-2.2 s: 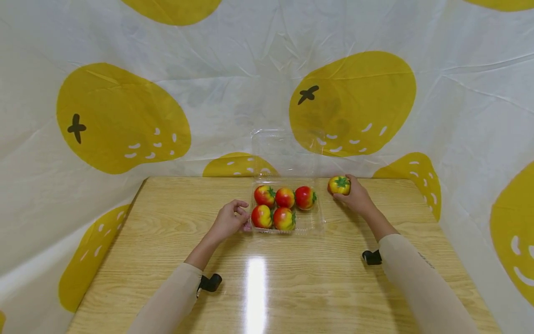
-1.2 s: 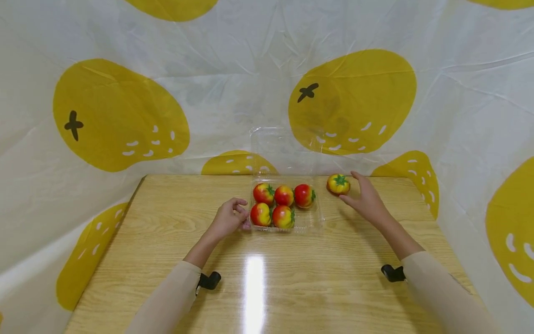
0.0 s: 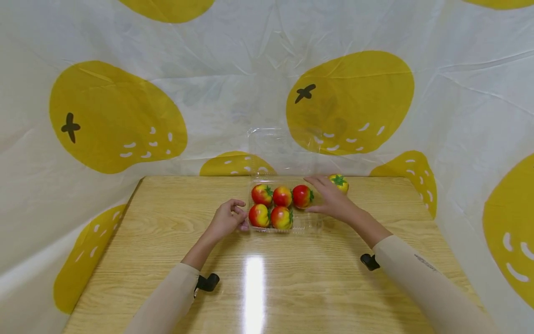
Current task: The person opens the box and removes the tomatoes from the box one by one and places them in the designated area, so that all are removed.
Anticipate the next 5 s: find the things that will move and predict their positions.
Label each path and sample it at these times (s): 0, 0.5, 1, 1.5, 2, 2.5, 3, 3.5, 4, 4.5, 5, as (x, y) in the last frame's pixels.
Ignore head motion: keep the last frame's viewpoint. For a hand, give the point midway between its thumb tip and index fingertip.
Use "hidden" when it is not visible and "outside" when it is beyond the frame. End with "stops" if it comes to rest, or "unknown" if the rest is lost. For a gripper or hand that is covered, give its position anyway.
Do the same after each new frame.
red and yellow tomato: (302, 196) (302, 196) (302, 197) (302, 196) (302, 194) (305, 192) (309, 191) (314, 192) (322, 193) (330, 195) (339, 194)
right hand: (311, 195) (307, 198) (304, 199) (304, 199) (306, 197) (308, 194) (309, 192) (316, 192) (324, 195) (332, 196) (343, 195)

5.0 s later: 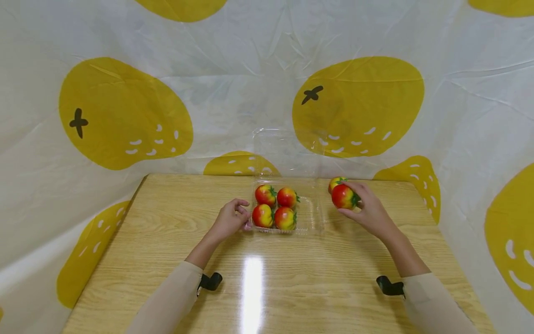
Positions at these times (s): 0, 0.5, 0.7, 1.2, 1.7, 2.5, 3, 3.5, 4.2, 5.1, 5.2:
red and yellow tomato: (344, 197) (359, 191) (364, 189) (373, 188) (372, 186) (367, 186) stops
right hand: (347, 198) (360, 191) (367, 188) (377, 186) stops

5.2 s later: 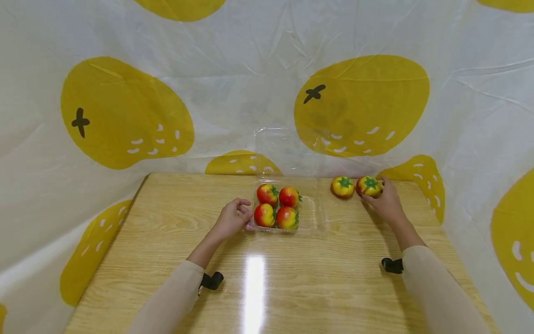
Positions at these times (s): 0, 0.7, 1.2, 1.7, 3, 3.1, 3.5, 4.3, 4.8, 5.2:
right hand: (378, 187) (379, 186) (359, 188) (336, 190) (298, 197) stops

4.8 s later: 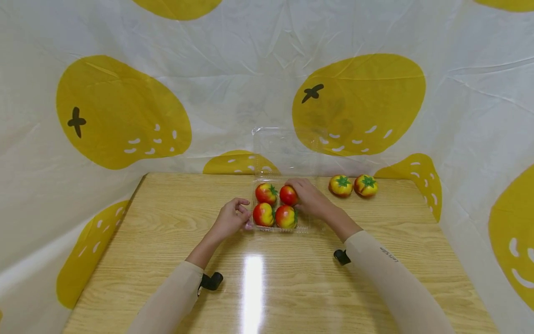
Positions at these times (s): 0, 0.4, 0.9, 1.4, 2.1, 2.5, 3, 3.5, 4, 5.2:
red and yellow tomato: (289, 195) (291, 194) (294, 192) (300, 192) (313, 196) (324, 198) (343, 197) (367, 191) (386, 187) (400, 186)
right hand: (295, 196) (296, 195) (298, 193) (304, 193) (316, 197) (327, 198) (346, 197) (373, 189) (393, 186) (408, 183)

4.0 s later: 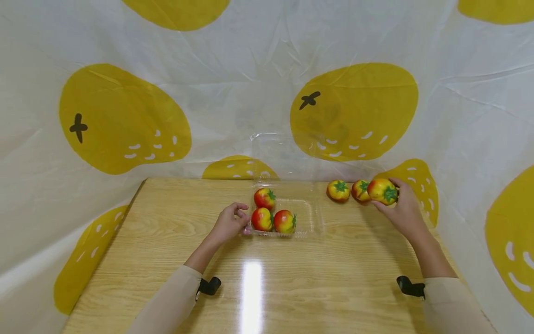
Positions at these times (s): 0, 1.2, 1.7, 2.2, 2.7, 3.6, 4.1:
red and yellow tomato: (382, 191) (396, 190) (393, 190) (391, 192) stops
right hand: (389, 191) (405, 188) (403, 189) (400, 191) (401, 191) (403, 192) (409, 195)

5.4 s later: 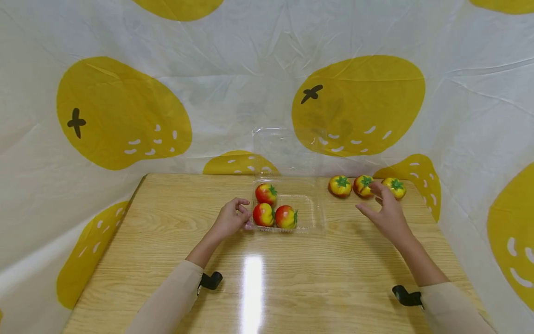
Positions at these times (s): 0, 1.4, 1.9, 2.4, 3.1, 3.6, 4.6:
red and yellow tomato: (286, 217) (286, 217) (286, 216) (286, 216) (286, 216) (287, 215) (304, 199)
right hand: (371, 194) (293, 209) (287, 216) (286, 217) (286, 216) (286, 214) (307, 198)

